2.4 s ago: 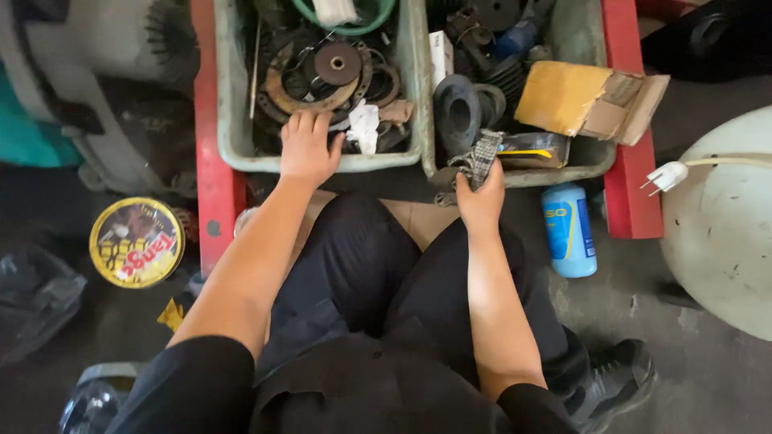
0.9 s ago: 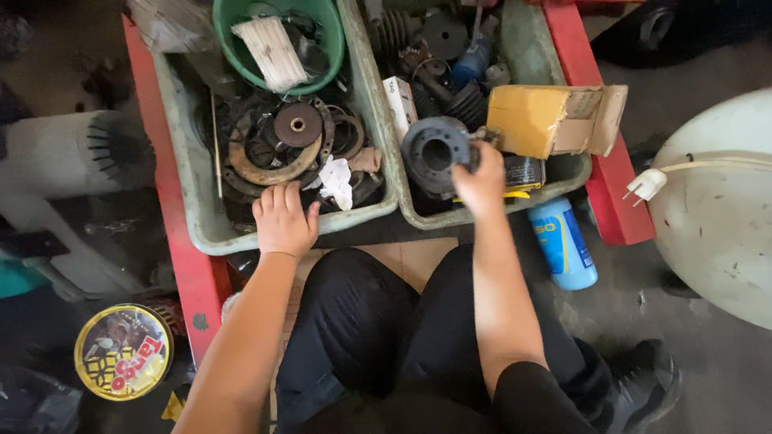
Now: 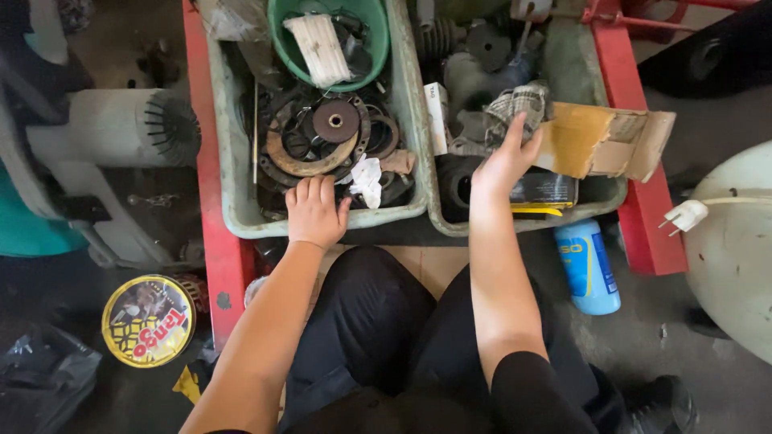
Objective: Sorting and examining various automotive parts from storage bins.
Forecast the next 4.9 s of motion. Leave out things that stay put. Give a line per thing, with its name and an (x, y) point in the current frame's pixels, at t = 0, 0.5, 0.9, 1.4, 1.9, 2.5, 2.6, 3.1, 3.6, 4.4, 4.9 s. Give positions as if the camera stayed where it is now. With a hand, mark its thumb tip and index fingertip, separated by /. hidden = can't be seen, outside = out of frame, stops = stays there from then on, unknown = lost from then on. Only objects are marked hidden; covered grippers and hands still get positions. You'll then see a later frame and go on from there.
grey striped rag: (513, 111) (389, 122) (380, 130) (395, 171) (386, 189) (346, 159) (337, 157) (349, 190) (377, 162) (308, 245) (321, 237)
dark metal ring: (374, 130) (378, 144) (381, 156) (386, 172) (354, 190) (350, 194) (348, 194) (344, 190) (372, 144) (296, 218) (311, 211)
left hand: (349, 201)/(329, 177) (348, 201)/(330, 178) (349, 203)/(331, 180) (347, 202)/(326, 177) (332, 187)/(322, 182) (329, 188)/(322, 175) (328, 191)/(319, 175) (329, 194)/(321, 179) (330, 188)/(314, 165) (191, 359)/(179, 360) (172, 343)/(167, 335)
right hand: (525, 117)/(536, 117) (386, 150)/(381, 133) (387, 166)/(384, 155) (395, 170)/(392, 156) (387, 185)/(377, 167) (355, 183)/(346, 155) (351, 185)/(333, 162) (351, 196)/(349, 163) (398, 150)/(396, 137) (328, 235)/(311, 216) (341, 229)/(324, 211)

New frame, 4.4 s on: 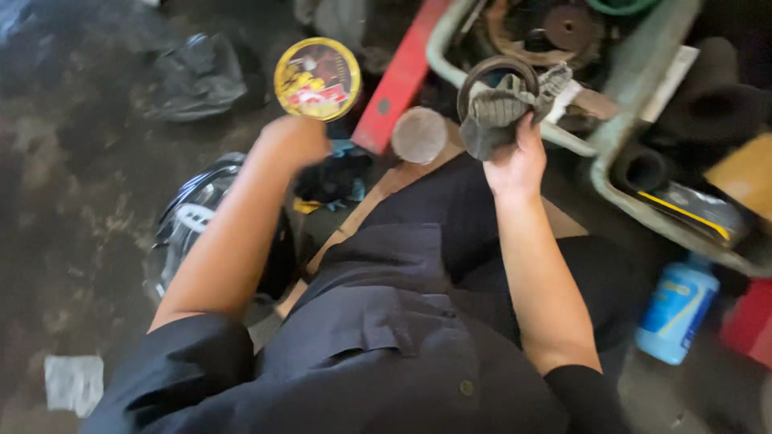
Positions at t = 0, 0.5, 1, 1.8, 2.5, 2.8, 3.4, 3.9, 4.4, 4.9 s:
grey striped rag: (501, 115) (520, 115) (523, 121) (533, 118) (512, 135) (515, 127) (499, 132) (490, 135) (492, 150) (517, 138)
dark metal ring: (499, 89) (517, 91) (520, 101) (528, 96) (510, 98) (507, 104) (490, 113) (486, 104) (482, 124) (504, 106)
yellow cloth: (304, 205) (304, 205) (289, 180) (263, 136) (501, 117) (476, 101) (458, 111) (452, 100) (452, 132) (463, 112)
left hand: (327, 149)/(313, 145) (301, 134)/(297, 127) (297, 106)/(290, 99) (261, 135)/(250, 125) (492, 98)/(518, 82) (458, 79)/(458, 65) (459, 107)/(458, 88) (451, 91)/(456, 77) (460, 120)/(462, 92) (469, 103)/(471, 76)
right hand: (530, 115)/(524, 92) (549, 116)/(543, 93) (548, 127)/(550, 99) (556, 123)/(553, 100) (538, 127)/(534, 100) (541, 130)/(537, 105) (522, 132)/(523, 106) (502, 148)/(516, 118) (509, 151)/(510, 127) (541, 140)/(556, 111)

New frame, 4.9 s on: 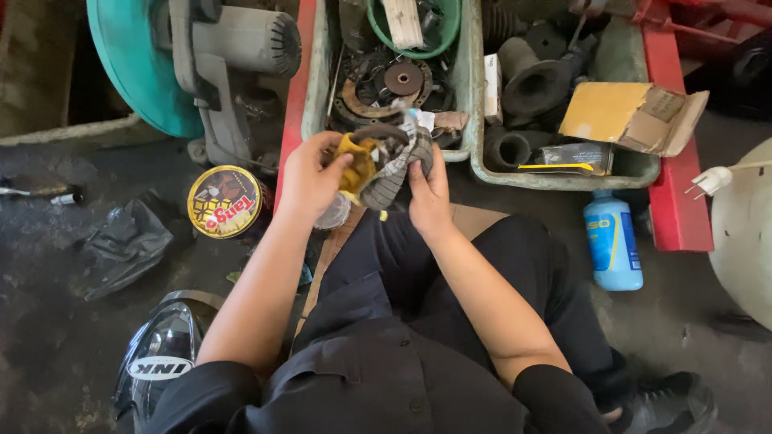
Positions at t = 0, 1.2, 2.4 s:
yellow cloth: (353, 166) (363, 178) (370, 163)
left hand: (351, 158)/(343, 140) (358, 170)/(354, 159) (366, 168)/(362, 152)

